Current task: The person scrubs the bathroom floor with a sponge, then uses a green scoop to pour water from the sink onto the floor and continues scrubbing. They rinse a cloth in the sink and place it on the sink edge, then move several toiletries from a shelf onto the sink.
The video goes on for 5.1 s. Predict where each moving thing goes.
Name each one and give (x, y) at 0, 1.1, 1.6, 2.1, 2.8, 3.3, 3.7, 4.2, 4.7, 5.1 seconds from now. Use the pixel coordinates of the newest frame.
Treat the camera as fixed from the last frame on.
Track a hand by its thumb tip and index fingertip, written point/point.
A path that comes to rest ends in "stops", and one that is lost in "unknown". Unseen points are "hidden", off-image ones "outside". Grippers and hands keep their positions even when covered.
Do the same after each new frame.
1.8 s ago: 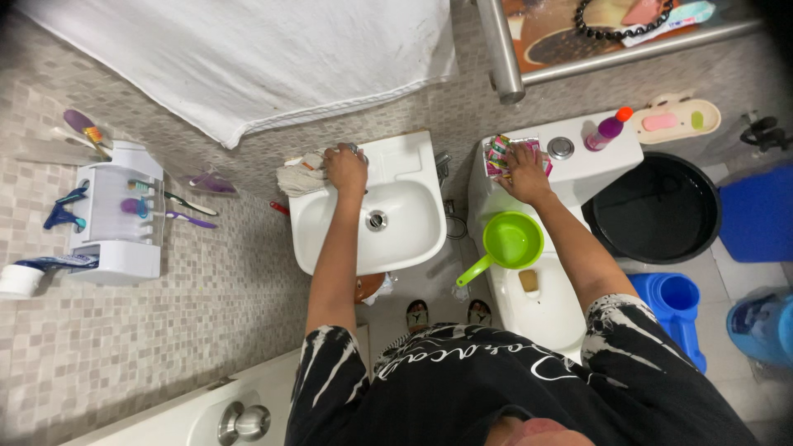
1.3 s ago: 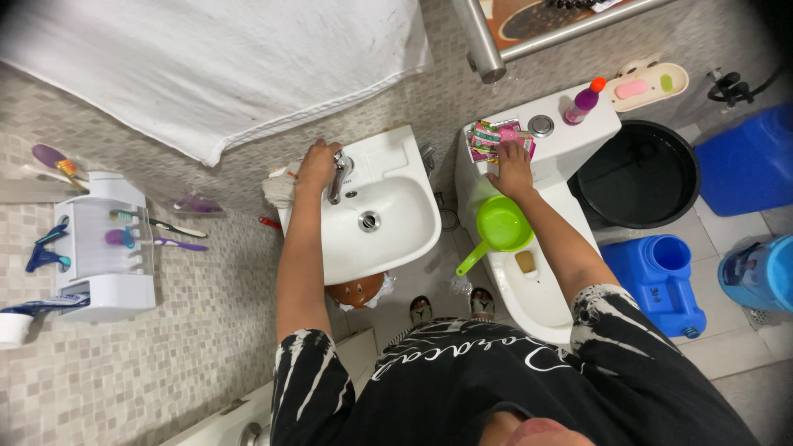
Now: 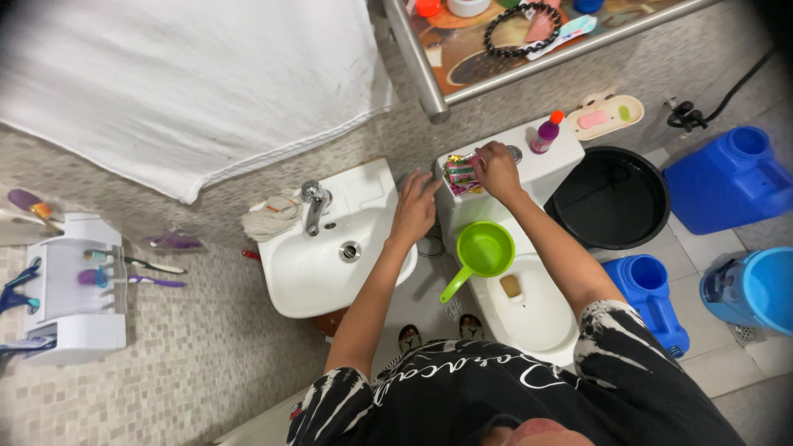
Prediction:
white bleach bottle with red cap: (468, 5) outside outside (469, 6) (405, 223) (419, 249) (446, 293) stops
small green container: hidden outside outside (717, 24) (432, 246) (416, 273) (404, 293) stops
slim pink tubes with white caps: (541, 24) (541, 24) (541, 24) (541, 24) (541, 24) (541, 24) (541, 24) (541, 24) (541, 24) outside
pink sachet packets: (465, 173) (552, 198) stops
left hand: (429, 201)/(439, 182) outside outside (490, 9)/outside (414, 234)/(396, 211) (417, 247)/(415, 227) (424, 227)/(437, 215) (489, 173)/(505, 161) (662, 39)/outside (672, 31)/(680, 10)
right hand: (475, 161)/(475, 150) outside outside (508, 6)/outside (427, 223)/(425, 203) (440, 231)/(429, 221) (452, 217)/(444, 213) (534, 193)/(534, 187) (672, 178)/(678, 170) (718, 174)/(725, 168)

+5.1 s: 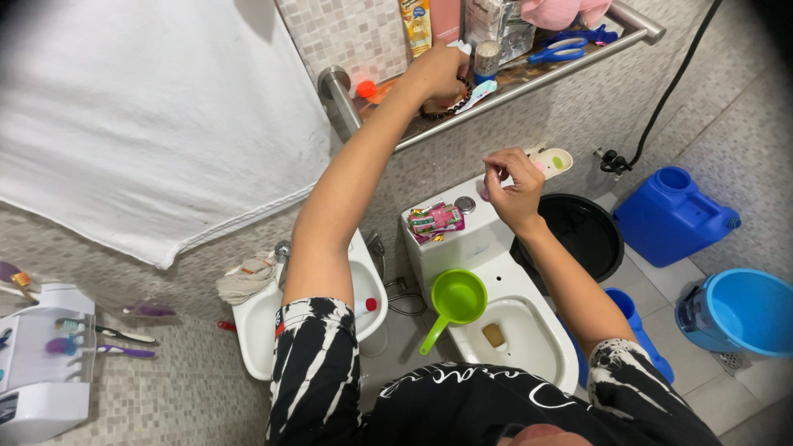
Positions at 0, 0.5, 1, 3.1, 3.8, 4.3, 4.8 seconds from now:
black bead bracelet: (446, 102) (418, 100) hidden (358, 283) hidden hidden (312, 326)
slim pink tubes with white caps: (460, 52) (442, 60) (408, 59) (343, 253) (314, 300) (298, 319) (308, 306)
yellow tube: (416, 25) (416, 25) (416, 25) (363, 75) (318, 252) (341, 277) (342, 279)
wide salmon-pink tube: (445, 20) (445, 20) (429, 16) hidden (326, 257) (349, 279) (341, 281)
left hand: (456, 89)/(458, 77) (424, 88)/(422, 57) (392, 67)/(386, 54) (350, 274)/(343, 265) (324, 304)/(319, 303) (338, 294)/(332, 286) (373, 244)/(370, 231)
right hand: (489, 165)/(487, 159) (496, 140)/(493, 134) (432, 43)/(433, 19) (360, 60)/(366, 61) (323, 253)/(326, 243) (348, 265)/(347, 258) (371, 235)/(368, 230)

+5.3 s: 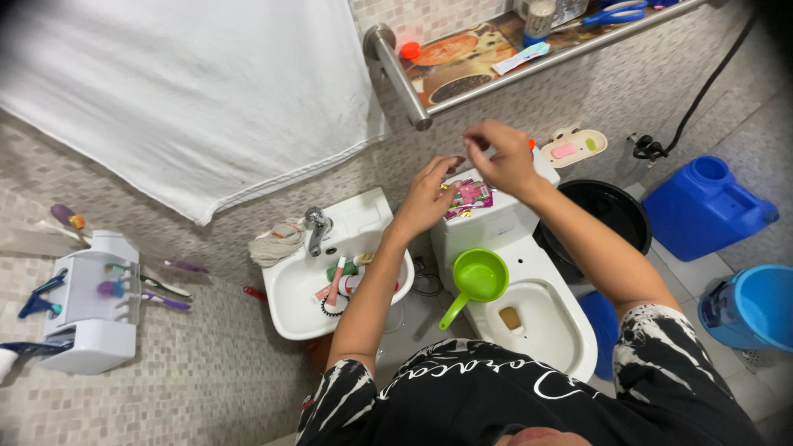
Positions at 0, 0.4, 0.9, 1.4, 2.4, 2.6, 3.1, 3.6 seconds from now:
pink and cream fabric bundle: hidden outside outside outside (439, 137) (376, 181) (339, 221) (322, 235)
left hand: (458, 185)/(459, 161) (485, 179)/(491, 155) (455, 182)/(457, 160) (459, 177)/(462, 155) (405, 226)/(405, 208) (363, 240)/(360, 224) (326, 296)/(320, 286) (319, 300)/(314, 290)
right hand: (470, 141)/(467, 134) (597, 15)/(594, 7) unknown

